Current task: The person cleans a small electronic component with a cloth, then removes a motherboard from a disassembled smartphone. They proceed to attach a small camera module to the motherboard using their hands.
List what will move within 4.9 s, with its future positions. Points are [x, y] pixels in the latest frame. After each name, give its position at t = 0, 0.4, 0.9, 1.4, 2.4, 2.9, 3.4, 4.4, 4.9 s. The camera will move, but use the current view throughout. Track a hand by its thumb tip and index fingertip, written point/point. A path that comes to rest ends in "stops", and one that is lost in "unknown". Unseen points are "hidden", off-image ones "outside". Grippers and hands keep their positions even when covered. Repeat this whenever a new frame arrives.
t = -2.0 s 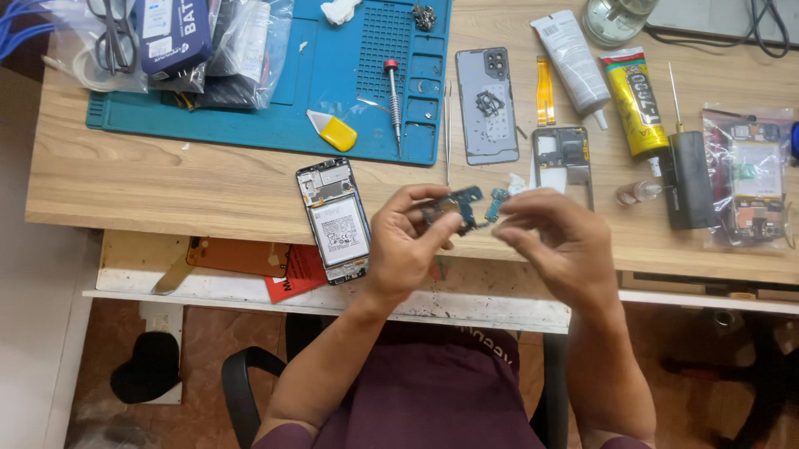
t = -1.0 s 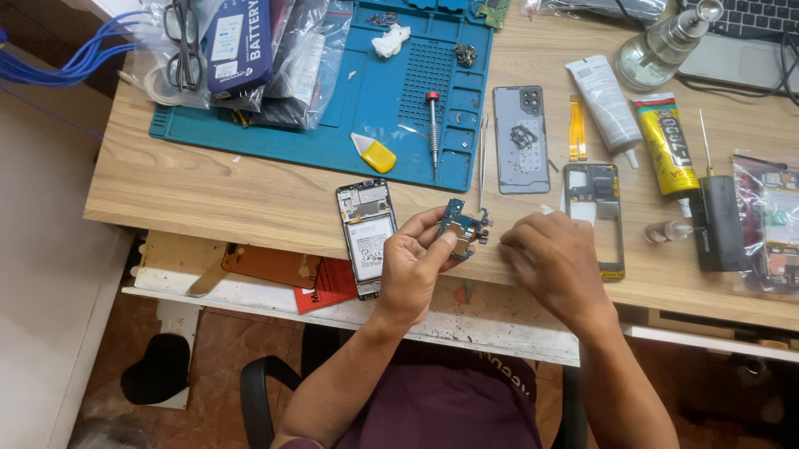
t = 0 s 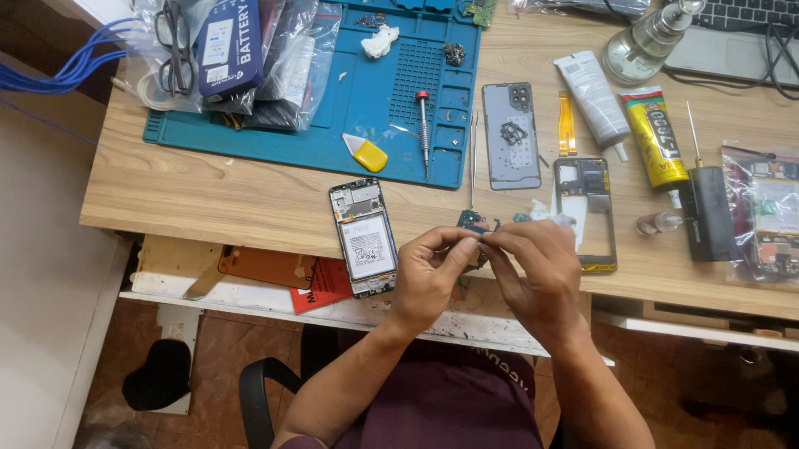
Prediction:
left hand: [472, 241]/[478, 233] [467, 239]/[469, 212] [468, 239]/[476, 216] [468, 239]/[473, 218] [471, 242]/[474, 219] [473, 246]/[476, 229] [475, 243]/[479, 230] [472, 235]/[474, 221] [473, 248]/[466, 243]
right hand: [486, 240]/[484, 235] [490, 236]/[491, 232] [483, 234]/[486, 225] [488, 231]/[489, 232] [485, 245]/[488, 242] [486, 245]/[488, 243] [488, 248]/[491, 247] [512, 252]/[521, 214] [508, 250]/[522, 208]

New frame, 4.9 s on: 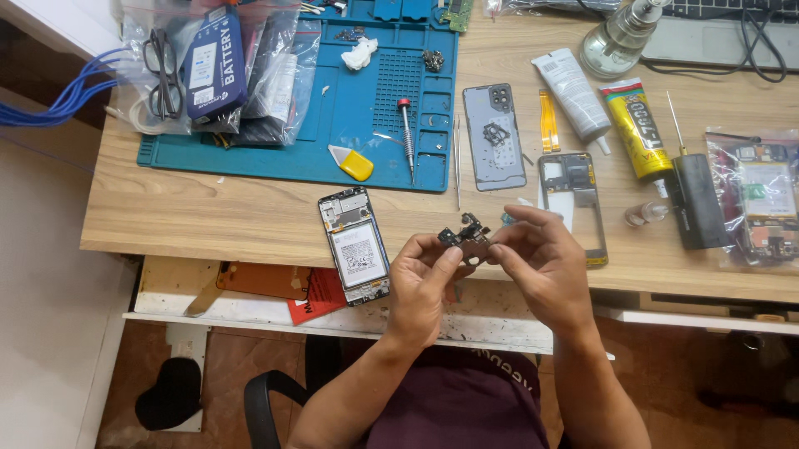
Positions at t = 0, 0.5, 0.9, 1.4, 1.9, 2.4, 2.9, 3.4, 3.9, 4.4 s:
blue phone motherboard: [468, 241] [473, 239] [447, 231] [420, 223] [463, 235] [518, 227] [523, 232] [517, 236] [506, 238] [505, 240]
black and silver camera module: hidden hidden hidden [467, 224] [467, 224] [468, 225] [470, 225] [471, 226] [473, 219] [483, 229]
left hand: [458, 250]/[451, 245] [462, 252]/[454, 250] [439, 247]/[432, 243] [413, 237]/[406, 235] [458, 251]/[455, 246] [459, 237]/[475, 229] [473, 238]/[474, 237] [464, 219]/[477, 218] [467, 208]/[477, 207] [480, 223]/[481, 211]
right hand: [492, 250]/[503, 207] [506, 250]/[513, 223] [535, 240]/[534, 236] [487, 223]/[481, 218] [493, 232]/[485, 237] [540, 233]/[536, 221] [547, 237]/[545, 226] [545, 238]/[539, 228] [532, 241]/[527, 230] [529, 242]/[525, 231]

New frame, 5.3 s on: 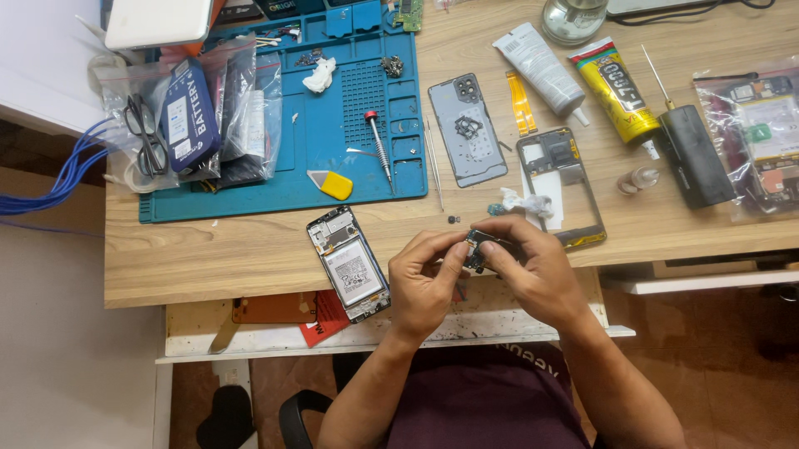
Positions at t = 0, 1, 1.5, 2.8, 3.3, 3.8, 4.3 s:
blue phone motherboard: [483, 249] [480, 259] [484, 261] [488, 267] [488, 268] [487, 272] [489, 275]
black and silver camera module: [471, 248] [471, 256] [477, 259] [483, 265] [479, 264] [479, 272] [483, 275]
left hand: [466, 244]/[470, 231] [466, 254]/[467, 242] [472, 258]/[471, 246] [479, 263]/[482, 261] [473, 260]/[475, 260] [470, 264]/[480, 264] [477, 269]/[486, 267]
right hand: [487, 245]/[475, 225] [488, 249]/[469, 229] [490, 253]/[475, 235] [502, 254]/[481, 244] [496, 263]/[477, 244] [493, 265]/[486, 252] [494, 267]/[487, 255]

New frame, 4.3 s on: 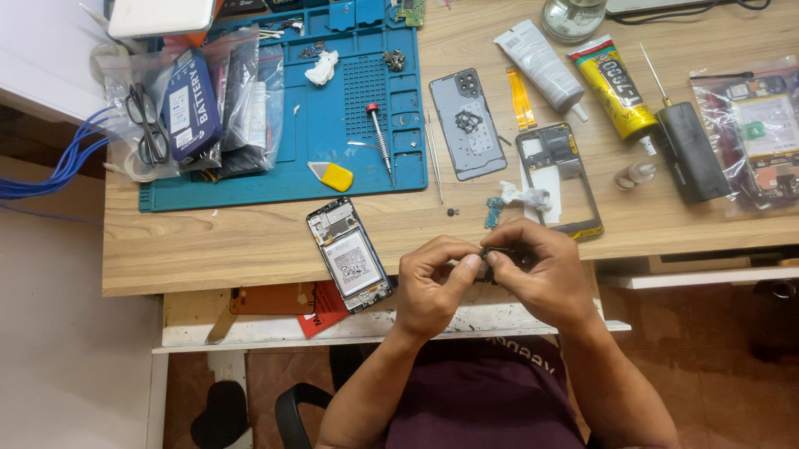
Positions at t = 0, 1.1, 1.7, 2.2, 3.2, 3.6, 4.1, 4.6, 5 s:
blue phone motherboard: [488, 261] [478, 256] [509, 221] [516, 219] [506, 222] [503, 226] [503, 229] [498, 231] [491, 241]
tiny black camera module: [452, 212] [452, 212] [452, 212] [455, 210] [480, 234] [489, 241] [488, 244] [483, 245] [477, 257]
left hand: [476, 255]/[485, 252] [461, 251]/[463, 251] [428, 226]/[435, 204] [451, 214]/[451, 206] [483, 235]/[480, 227] [484, 242]/[489, 243] [488, 247]/[487, 244] [486, 252]/[477, 243] [477, 265]/[460, 220]
right hand: [493, 254]/[486, 242] [495, 258]/[483, 237] [533, 221]/[531, 199] [535, 217]/[535, 194] [515, 219]/[513, 196] [518, 221]/[503, 197] [511, 230]/[498, 202] [504, 233]/[492, 204] [496, 244]/[482, 215]

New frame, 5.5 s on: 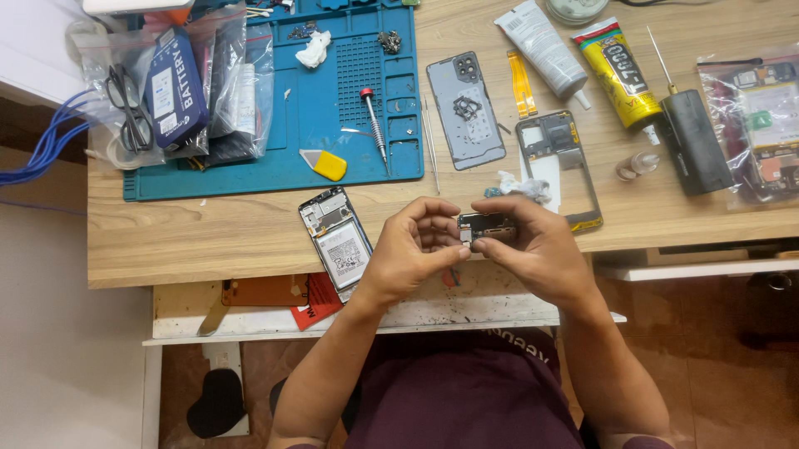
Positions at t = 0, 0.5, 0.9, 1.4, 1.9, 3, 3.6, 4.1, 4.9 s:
right hand: [478, 245]/[473, 206] [479, 241]/[478, 201] [485, 239]/[480, 201] [479, 243]/[484, 206] [480, 239]/[485, 203] [480, 238]/[483, 200] [482, 239]/[487, 202] [493, 231]/[486, 200] [482, 241]/[485, 203]

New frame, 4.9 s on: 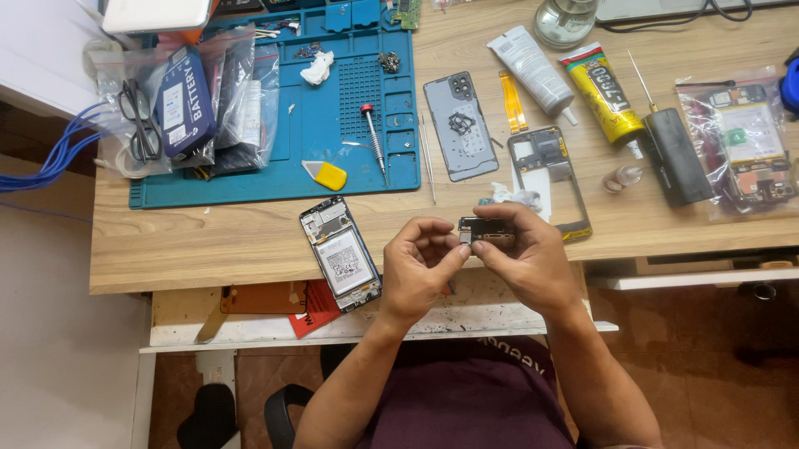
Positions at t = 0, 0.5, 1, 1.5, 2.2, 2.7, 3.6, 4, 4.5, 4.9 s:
blue phone motherboard: [484, 234] [490, 237] [477, 233] [411, 245] [353, 246] [387, 225] [409, 240] [394, 274] [396, 267] [430, 233]
open phone body with battery: [341, 253] [341, 253] [341, 253] [341, 253] [341, 253] [341, 257] [363, 261] [386, 254] [388, 259] [399, 267]
left hand: [470, 251]/[455, 229] [470, 253]/[456, 230] [452, 245]/[436, 224] [401, 258]/[384, 235] [293, 292]/[286, 280] [329, 282]/[306, 285] [335, 286]/[320, 250] [381, 284]/[366, 244] [384, 273]/[369, 246] [388, 279]/[379, 250]
right hand: [476, 248]/[478, 212] [479, 247]/[485, 215] [482, 238]/[477, 207] [414, 269]/[424, 231] [360, 267]/[361, 226] [419, 206]/[385, 252] [445, 216]/[414, 270] [426, 257]/[409, 287] [425, 267]/[422, 270] [458, 235]/[447, 240]

